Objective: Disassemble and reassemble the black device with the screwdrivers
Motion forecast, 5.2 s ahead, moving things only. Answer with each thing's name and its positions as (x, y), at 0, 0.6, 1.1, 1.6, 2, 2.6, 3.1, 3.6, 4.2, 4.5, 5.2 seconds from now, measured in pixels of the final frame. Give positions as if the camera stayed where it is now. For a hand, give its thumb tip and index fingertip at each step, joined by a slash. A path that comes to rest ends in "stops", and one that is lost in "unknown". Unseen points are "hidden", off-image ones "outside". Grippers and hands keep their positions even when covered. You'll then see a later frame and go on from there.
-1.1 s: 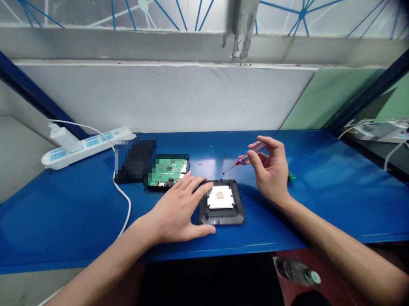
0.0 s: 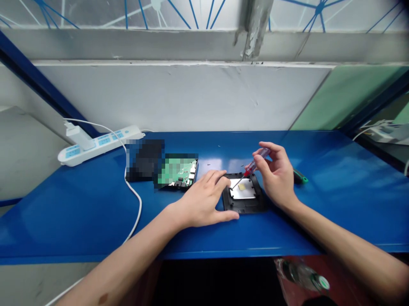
left hand: (239, 218)/(231, 190) (239, 218)/(234, 186) (240, 218)/(233, 189) (240, 220)/(231, 188) (239, 220)/(230, 190) (239, 220)/(230, 190) (239, 220)/(230, 190) (239, 219)/(231, 190) (239, 220)/(231, 191) (240, 219)/(230, 190) (230, 193)/(230, 194)

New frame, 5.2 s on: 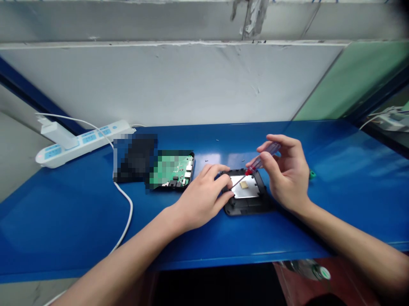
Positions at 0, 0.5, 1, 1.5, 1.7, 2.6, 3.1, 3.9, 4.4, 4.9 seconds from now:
red and clear handled screwdriver: (253, 167) (255, 166) (259, 164) (259, 164) (260, 163) (260, 162) (256, 165) (247, 163) (240, 167) (237, 166)
left hand: (231, 192)/(231, 194) (230, 184)/(235, 185) (231, 187)/(235, 185) (228, 186)/(233, 183) (228, 186)/(233, 182) (231, 187)/(234, 179) (220, 185)/(230, 191) (221, 186)/(230, 189) (222, 185)/(230, 188) (232, 192)/(232, 180)
right hand: (261, 154)/(267, 139) (264, 154)/(271, 140) (269, 153)/(280, 138) (271, 152)/(282, 139) (273, 152)/(284, 139) (270, 154)/(283, 137) (262, 158)/(273, 139) (255, 160)/(257, 137) (238, 160)/(240, 143) (245, 163)/(242, 140)

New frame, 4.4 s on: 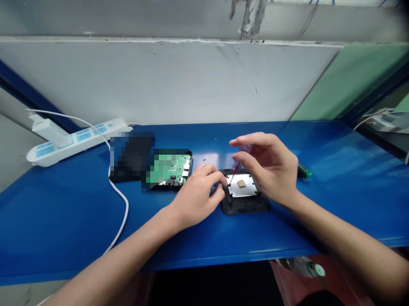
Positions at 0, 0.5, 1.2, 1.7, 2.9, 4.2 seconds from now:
left hand: (220, 184)/(228, 187) (230, 191)/(230, 179) (243, 224)/(232, 172) (241, 222)/(233, 175) stops
right hand: (236, 158)/(238, 141) (243, 162)/(240, 138) (246, 163)/(244, 138) (235, 169)/(243, 143) (234, 172)/(244, 146) (244, 163)/(246, 131)

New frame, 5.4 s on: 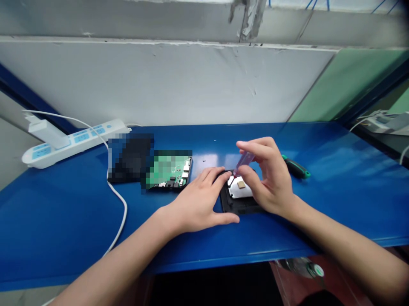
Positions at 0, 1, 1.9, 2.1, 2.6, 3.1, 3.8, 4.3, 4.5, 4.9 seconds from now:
red and clear handled screwdriver: hidden hidden hidden hidden hidden hidden (277, 135) (254, 147) hidden hidden
right hand: (239, 169)/(237, 143) (246, 166)/(242, 136) (248, 166)/(242, 134) (244, 166)/(243, 133) (238, 168)/(238, 143) (234, 164)/(231, 146) (248, 147)/(259, 121) (246, 150)/(242, 141) (244, 148)/(244, 138) (248, 141)/(247, 135)

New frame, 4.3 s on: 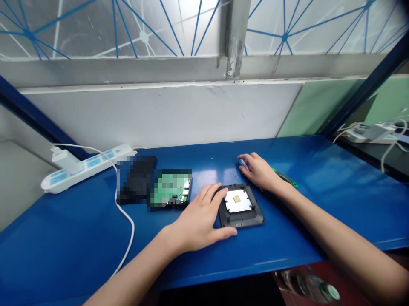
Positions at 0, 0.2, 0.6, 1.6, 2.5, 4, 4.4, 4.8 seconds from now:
red and clear handled screwdriver: (245, 165) hidden hidden hidden (261, 187) stops
black cover with silver plate: (240, 206) (240, 207) (243, 207) (267, 214) stops
green circuit board: (171, 190) (171, 190) (171, 190) (174, 187) (221, 211) (220, 213) stops
black device case base: (169, 207) (169, 207) (169, 207) (178, 197) (227, 222) (222, 222) stops
left hand: (236, 235)/(228, 191) (236, 236)/(229, 191) (238, 233)/(232, 189) (184, 201)/(178, 164) (225, 219)/(214, 176) (215, 225)/(205, 177) stops
right hand: (241, 166)/(238, 157) (239, 164)/(238, 154) (241, 158)/(240, 152) (236, 160)/(234, 157) (249, 170)/(244, 166) (232, 233)/(231, 197) (238, 227)/(231, 198) (241, 225)/(229, 198)

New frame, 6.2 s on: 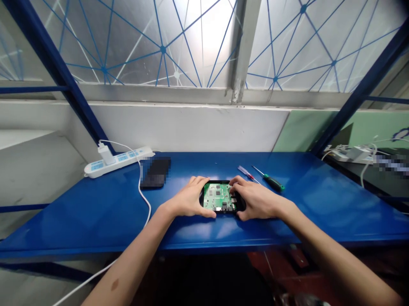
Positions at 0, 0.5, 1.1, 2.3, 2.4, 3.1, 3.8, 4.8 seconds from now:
green circuit board: (219, 197) (220, 196) (219, 194) (219, 187) (219, 185) (220, 181) stops
left hand: (216, 219)/(213, 180) (216, 219)/(214, 181) (216, 218)/(212, 178) (214, 206)/(211, 163) (214, 204)/(210, 162) (213, 199)/(210, 162) (216, 199)/(216, 163) (232, 207)/(218, 159)
right hand: (240, 214)/(232, 196) (242, 215)/(234, 195) (238, 201)/(226, 182) (236, 193)/(230, 167) (235, 193)/(229, 167) (230, 199)/(230, 161) (231, 198)/(232, 161) (229, 213)/(232, 161)

